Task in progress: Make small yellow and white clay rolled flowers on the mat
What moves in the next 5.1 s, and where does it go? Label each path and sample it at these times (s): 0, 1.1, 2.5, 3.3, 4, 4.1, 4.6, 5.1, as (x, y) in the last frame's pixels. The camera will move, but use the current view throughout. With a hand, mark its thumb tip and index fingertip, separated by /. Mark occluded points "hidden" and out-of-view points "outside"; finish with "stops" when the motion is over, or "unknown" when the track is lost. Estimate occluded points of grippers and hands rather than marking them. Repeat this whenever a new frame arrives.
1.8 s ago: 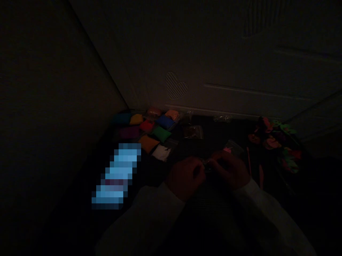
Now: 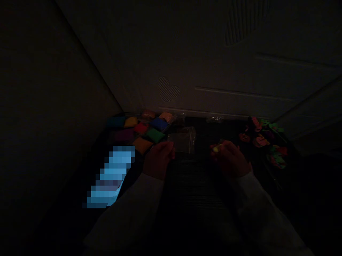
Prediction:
small clear zip bag: (182, 142) (200, 159) (204, 139) (207, 146) stops
yellow clay piece: (216, 150) (189, 167) (190, 167) (190, 159) (186, 160) (188, 159) (198, 168) (196, 173)
bag of white clay: (156, 153) (156, 153) (156, 153) (156, 153) (156, 153) (156, 153) (156, 153) (165, 149)
left hand: (175, 143)/(173, 145) (192, 157)/(192, 154) (193, 170)/(196, 166) (189, 152)/(192, 147) (186, 156)/(189, 151) (186, 156)/(190, 151) (191, 164)/(190, 148) (172, 151)/(169, 145)
right hand: (218, 147)/(217, 147) (210, 152)/(207, 149) (215, 145)/(218, 137) (202, 175)/(198, 169) (211, 170)/(206, 165) (211, 170)/(206, 165) (200, 170)/(199, 164) (200, 168)/(200, 165)

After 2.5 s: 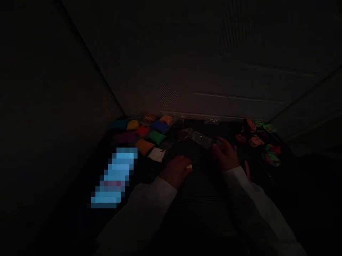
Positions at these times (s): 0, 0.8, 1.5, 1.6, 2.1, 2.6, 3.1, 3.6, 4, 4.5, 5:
yellow clay piece: (190, 166) (190, 158) (187, 159) (188, 158) (198, 167) (196, 172) (196, 172) hidden hidden hidden hidden
bag of white clay: (157, 154) (157, 154) (157, 154) (157, 154) (157, 154) (166, 150) (182, 163) (184, 154) (185, 161) (187, 159) (185, 161)
left hand: (193, 169)/(195, 165) (189, 151)/(191, 148) (186, 155)/(189, 151) (187, 156)/(190, 151) (191, 163)/(190, 148) (172, 152)/(170, 146) (180, 153)/(179, 147) (186, 161)/(182, 158) (181, 155)/(180, 150) (183, 159)/(183, 153) (179, 154)/(180, 149)
right hand: (213, 145)/(215, 137) (202, 173)/(198, 168) (210, 168)/(205, 164) (209, 168)/(205, 164) (200, 169)/(198, 164) (200, 167)/(199, 164) (193, 158)/(191, 151) (186, 159)/(187, 157) (190, 161)/(187, 157) (191, 164)/(183, 158) (190, 165)/(188, 157)

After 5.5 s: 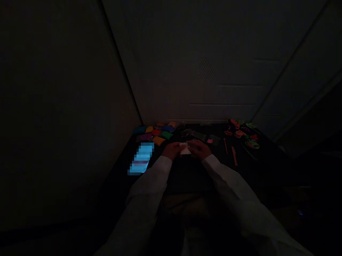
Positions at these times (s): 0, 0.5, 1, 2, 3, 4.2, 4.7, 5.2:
bag of white clay: (185, 149) (184, 149) (184, 150) (185, 143) (186, 144) (180, 137) stops
left hand: (183, 144)/(184, 144) (182, 143)/(183, 143) (182, 143)/(183, 143) (183, 142)/(185, 141) (184, 143)/(186, 143) (175, 136)/(176, 135) unknown
right hand: (189, 148)/(187, 143) (187, 150)/(186, 144) (187, 151)/(185, 147) (187, 151)/(187, 142) (186, 151)/(186, 148) (190, 140)/(189, 142) (207, 149)/(205, 147) (213, 153)/(210, 152)

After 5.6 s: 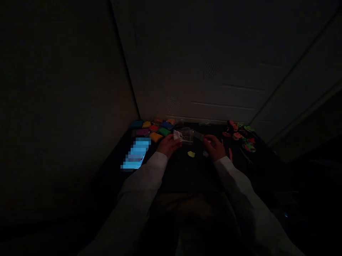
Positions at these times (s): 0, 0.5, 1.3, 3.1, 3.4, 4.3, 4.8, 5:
bag of white clay: (181, 136) (185, 142) (184, 142) (179, 139) (182, 140) (184, 142) stops
left hand: (178, 137)/(178, 135) (181, 138)/(183, 138) (180, 138)/(182, 139) (174, 135)/(176, 134) (177, 136)/(180, 136) (179, 138)/(182, 138) (182, 141)/(184, 141) (183, 141)/(184, 140)
right hand: (203, 141)/(203, 137) (196, 139)/(193, 139) (192, 146)/(190, 138) (207, 154)/(203, 154) (209, 153)/(205, 148) (198, 140)/(195, 140) (193, 137)/(192, 140) (194, 136)/(192, 138)

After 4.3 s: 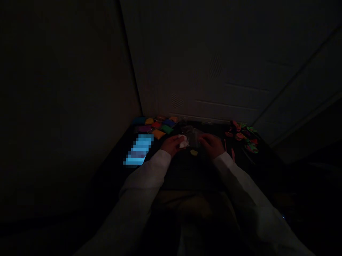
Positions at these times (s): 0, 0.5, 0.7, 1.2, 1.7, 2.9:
yellow clay piece: (194, 152) (194, 152) (194, 152) (194, 152) (194, 152) (176, 143)
bag of white clay: (186, 140) (188, 142) (188, 142) (187, 140) (175, 139) (172, 137)
left hand: (182, 136)/(185, 136) (185, 139)/(187, 139) (186, 139)/(187, 138) (183, 135)/(185, 136) (175, 138)/(171, 130) (180, 134)/(183, 134)
right hand: (201, 139)/(198, 139) (196, 136)/(195, 139) (197, 135)/(195, 137) (197, 135)/(195, 134) (210, 155)/(209, 150) (216, 148)/(214, 143)

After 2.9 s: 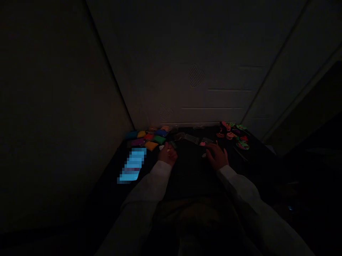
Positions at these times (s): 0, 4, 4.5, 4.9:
yellow clay piece: (169, 151) hidden (194, 175) (193, 173)

